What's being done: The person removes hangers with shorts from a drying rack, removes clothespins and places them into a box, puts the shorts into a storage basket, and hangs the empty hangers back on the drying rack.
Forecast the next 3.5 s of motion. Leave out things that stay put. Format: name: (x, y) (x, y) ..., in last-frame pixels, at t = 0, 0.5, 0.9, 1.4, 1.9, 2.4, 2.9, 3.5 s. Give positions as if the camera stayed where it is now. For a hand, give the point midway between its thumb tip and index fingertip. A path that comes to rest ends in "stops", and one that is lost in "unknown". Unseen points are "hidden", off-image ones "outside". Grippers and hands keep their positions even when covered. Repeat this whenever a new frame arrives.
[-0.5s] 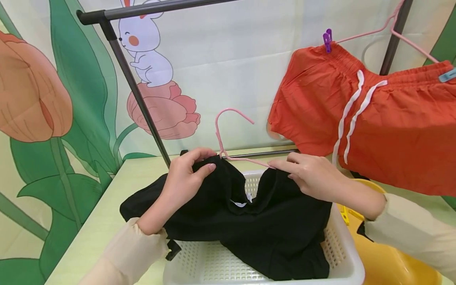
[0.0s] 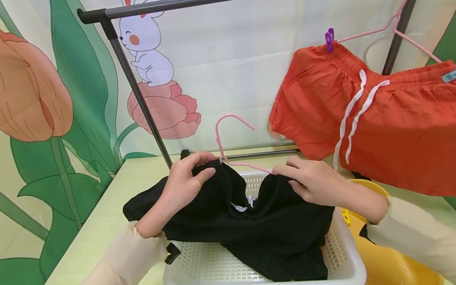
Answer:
pink hanger: (224, 161) (221, 163) (219, 162) (217, 160) (214, 158) (212, 156) stops
left hand: (212, 162) (210, 163) (207, 163) (204, 161) (201, 160) (199, 158) stops
right hand: (271, 173) (279, 179) (287, 179) (299, 179) (309, 179) (317, 179) (318, 178) (322, 182)

